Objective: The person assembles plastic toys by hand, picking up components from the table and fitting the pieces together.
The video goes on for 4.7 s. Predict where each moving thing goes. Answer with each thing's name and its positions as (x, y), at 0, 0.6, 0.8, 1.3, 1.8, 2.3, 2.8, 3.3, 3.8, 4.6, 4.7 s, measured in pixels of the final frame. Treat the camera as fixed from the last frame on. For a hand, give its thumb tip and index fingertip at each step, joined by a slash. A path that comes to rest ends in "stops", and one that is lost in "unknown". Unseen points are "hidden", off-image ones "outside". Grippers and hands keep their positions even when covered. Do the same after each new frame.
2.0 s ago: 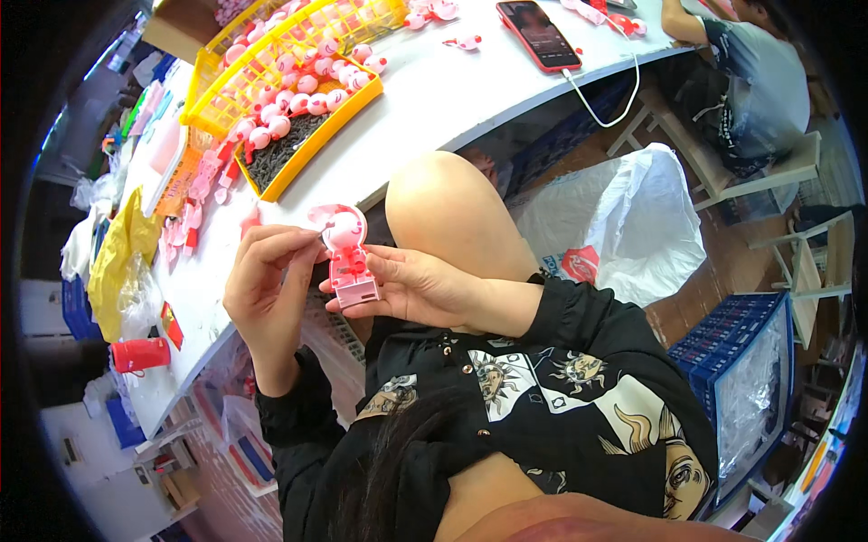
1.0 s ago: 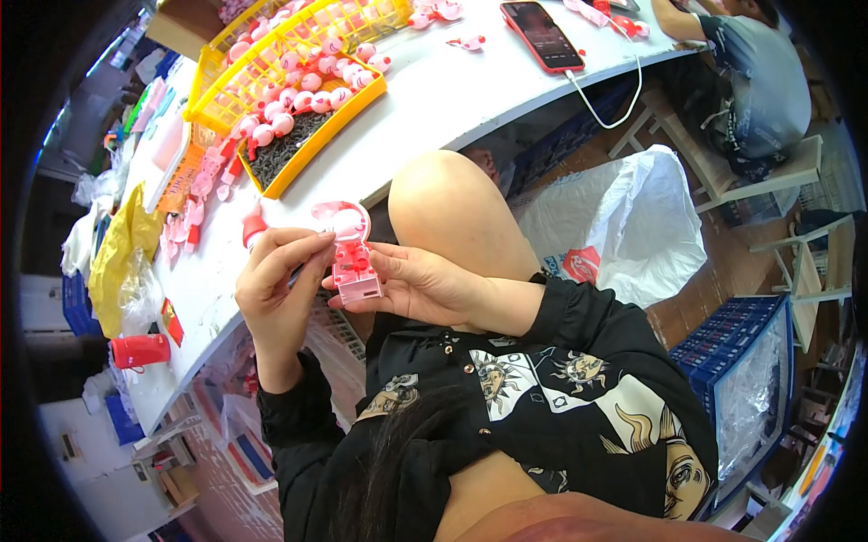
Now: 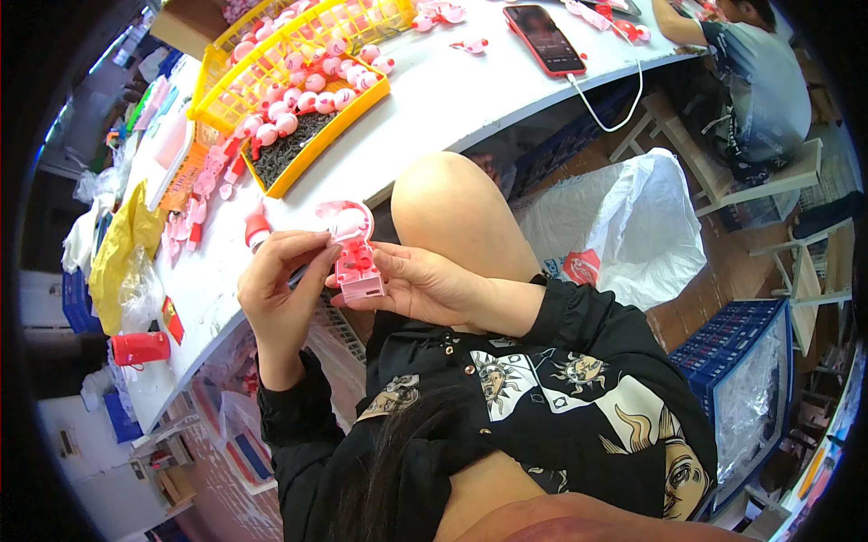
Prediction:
small pink toy arm: (336, 240) (353, 248) (338, 236) (378, 249) (378, 243) (386, 231) (384, 233) (377, 243) stops
left hand: (330, 252)/(324, 240) (340, 258)/(336, 244) (323, 248)/(317, 232) (353, 261)/(352, 239) (351, 262)/(351, 238) (346, 265)/(355, 235) (289, 235)/(310, 193) (337, 82)/(335, 82) (339, 98)/(340, 93) (329, 81)/(334, 75) (326, 74)/(329, 68)
right hand: (378, 247)/(342, 252) (378, 249)/(343, 256) (377, 247)/(342, 254) (379, 251)/(345, 260) (380, 241)/(343, 262) (393, 226)/(346, 247) (391, 229)/(340, 246) (384, 243)/(339, 263) stops

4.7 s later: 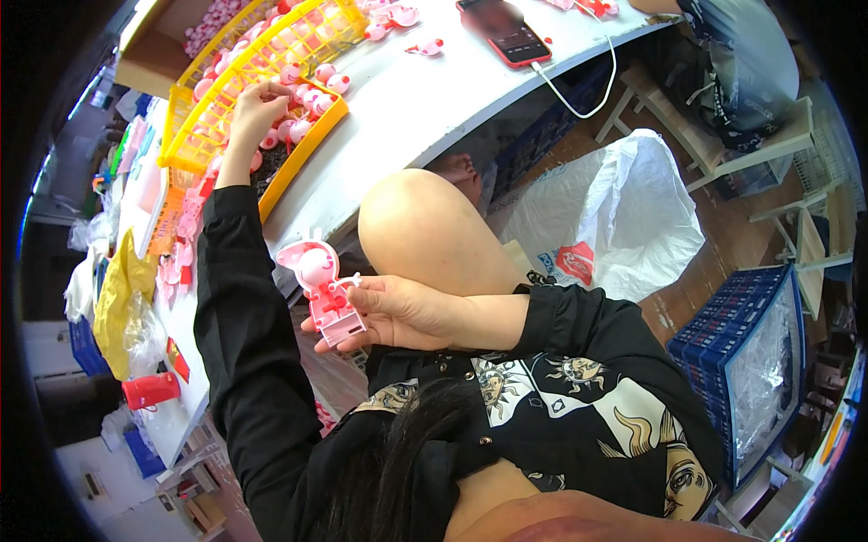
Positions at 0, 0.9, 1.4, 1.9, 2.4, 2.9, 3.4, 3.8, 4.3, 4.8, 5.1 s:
small pink toy arm: (349, 280) (356, 275) (359, 277) (358, 274) (360, 276) (359, 281) (354, 273) (361, 265) (350, 271) stops
small pink toy arm: hidden (254, 254) (314, 291) (314, 292) (316, 296) (318, 300) (315, 295) (307, 293) stops
left hand: (284, 102)/(287, 94) (249, 260)/(247, 240) (306, 297)/(304, 285) (302, 308)/(306, 288) (302, 301)/(305, 292) (308, 313)/(309, 303) (306, 306)/(309, 293) (257, 178)/(258, 175) (267, 168)/(264, 166) (245, 216)/(236, 200) (319, 314)/(310, 308)
right hand: (348, 284)/(315, 302) (356, 279)/(318, 295) (357, 274)/(321, 301) (358, 272)/(322, 297) (357, 273)/(321, 300) (357, 278)/(323, 305) (360, 270)/(324, 297) (369, 272)/(327, 290) (361, 279)/(323, 298) stops

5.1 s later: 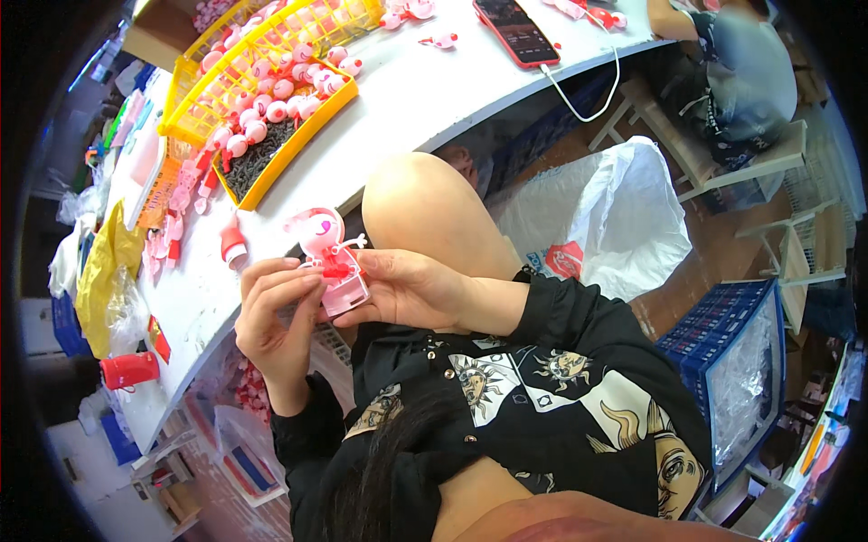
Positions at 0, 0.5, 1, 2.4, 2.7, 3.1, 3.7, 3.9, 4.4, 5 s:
left hand: (319, 285)/(311, 277) (326, 280)/(318, 271) (329, 278)/(319, 266) (333, 276)/(323, 264) (329, 279)/(313, 259) (227, 238)/(207, 235) (240, 237)/(218, 233) stops

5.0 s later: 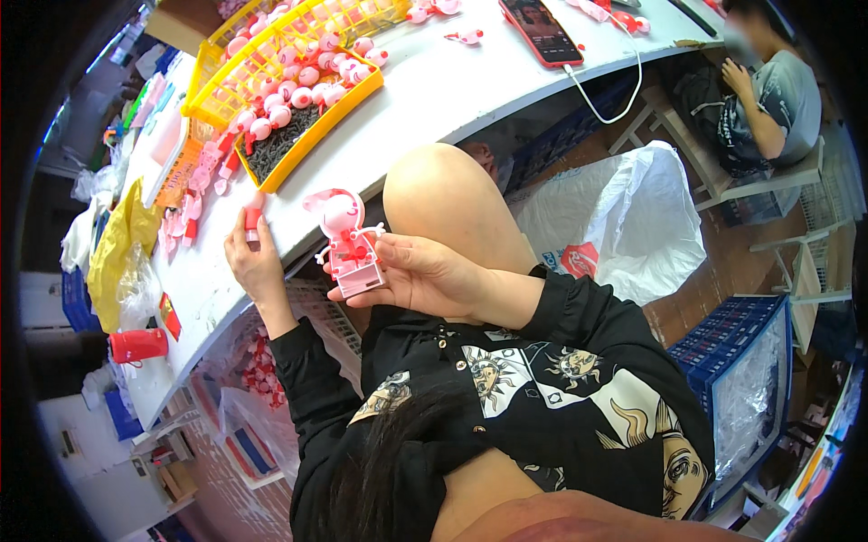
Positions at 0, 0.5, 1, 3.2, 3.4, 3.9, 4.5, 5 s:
pink and red pig toy cover shell: (254, 220) (254, 221) (253, 220) (252, 221) (252, 221) (252, 221) (252, 220) (239, 236)
left hand: (261, 220)/(243, 211) (262, 220)/(244, 211) (261, 220)/(243, 211) (261, 220)/(243, 211) (261, 220)/(243, 211) (262, 220)/(243, 212) (262, 220)/(245, 211) (258, 244)/(232, 230)

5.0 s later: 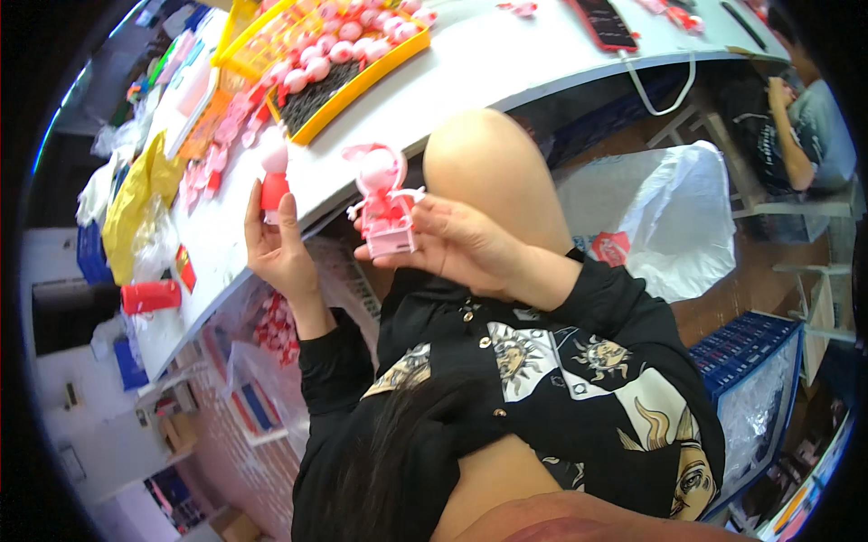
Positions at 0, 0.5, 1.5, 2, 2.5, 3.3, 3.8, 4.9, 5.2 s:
pink pig toy half-shell with inner head: (384, 201) (380, 191) (388, 204) (398, 192) (407, 188) (409, 179) (406, 199) stops
pink and red pig toy cover shell: (274, 176) (334, 187) (364, 194) (373, 186) (380, 183) (379, 178) (381, 196) (382, 191) (382, 201)
small pink toy arm: (410, 194) (397, 206) (386, 214) (400, 207) (405, 207) (410, 195) (403, 209) (399, 208) (399, 216)
small pink toy arm: (355, 209) (354, 191) hidden hidden hidden hidden hidden hidden hidden
left hand: (285, 197)/(258, 182) (336, 242)/(313, 193) (356, 236)/(326, 200) (380, 231)/(341, 194) (380, 233)/(344, 190) (378, 228)/(342, 185) (373, 237)/(350, 197) (378, 238)/(360, 202) (378, 243)/(358, 208)
right hand: (415, 206)/(374, 205) (402, 218)/(374, 191) (388, 228)/(378, 191) (402, 217)/(366, 178) (405, 222)/(376, 173) (410, 222)/(381, 181) (408, 229)/(378, 186) (401, 221)/(371, 192) (395, 229)/(367, 193)

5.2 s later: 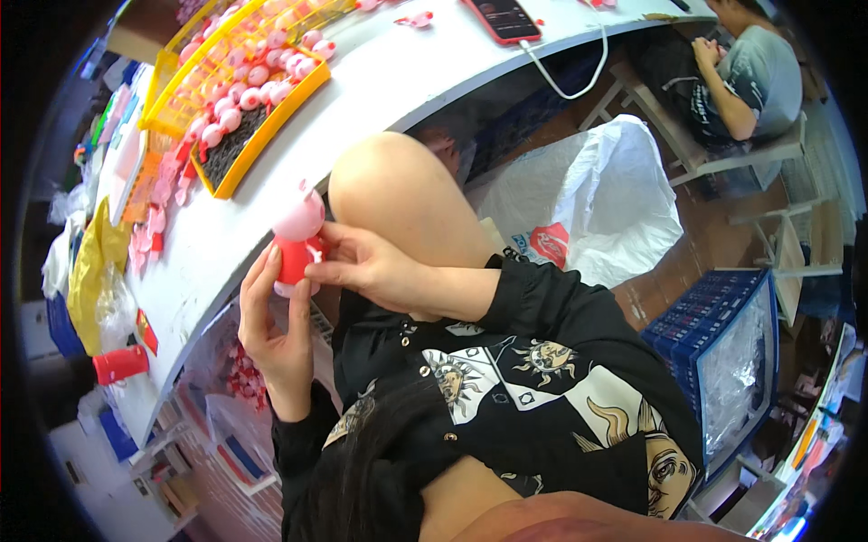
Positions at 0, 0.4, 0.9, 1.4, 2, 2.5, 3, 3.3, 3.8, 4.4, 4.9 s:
pink pig toy half-shell with inner head: (316, 238) (317, 229) (314, 235) (313, 234) (303, 260) (350, 370) (373, 370) (376, 369) (380, 377) (372, 375) (370, 373)
pink and red pig toy cover shell: (296, 241) (299, 236) (293, 242) (295, 239) (287, 262) (342, 369) (367, 367) (370, 366) (374, 375) (366, 372) (365, 370)
small pink toy arm: (315, 253) (325, 247) (324, 249) (322, 249) (300, 270) hidden hidden hidden hidden hidden hidden
left hand: (301, 282)/(276, 252) (315, 278)/(276, 250) (323, 279)/(278, 262) (314, 278)/(273, 255) (316, 292)/(269, 268) (354, 383)/(333, 353) (382, 384)/(359, 355) (378, 382)/(358, 360) (387, 390)/(368, 367) (377, 386)/(355, 358) (372, 383)/(351, 361)
right hand: (309, 268)/(282, 236) (318, 264)/(291, 225) (318, 264)/(288, 230) (316, 260)/(287, 227) (303, 276)/(287, 244) (364, 378)/(339, 343) (386, 367)/(371, 350) (388, 371)/(373, 356) (394, 385)/(379, 364) (387, 380)/(368, 358) (382, 381)/(362, 360)

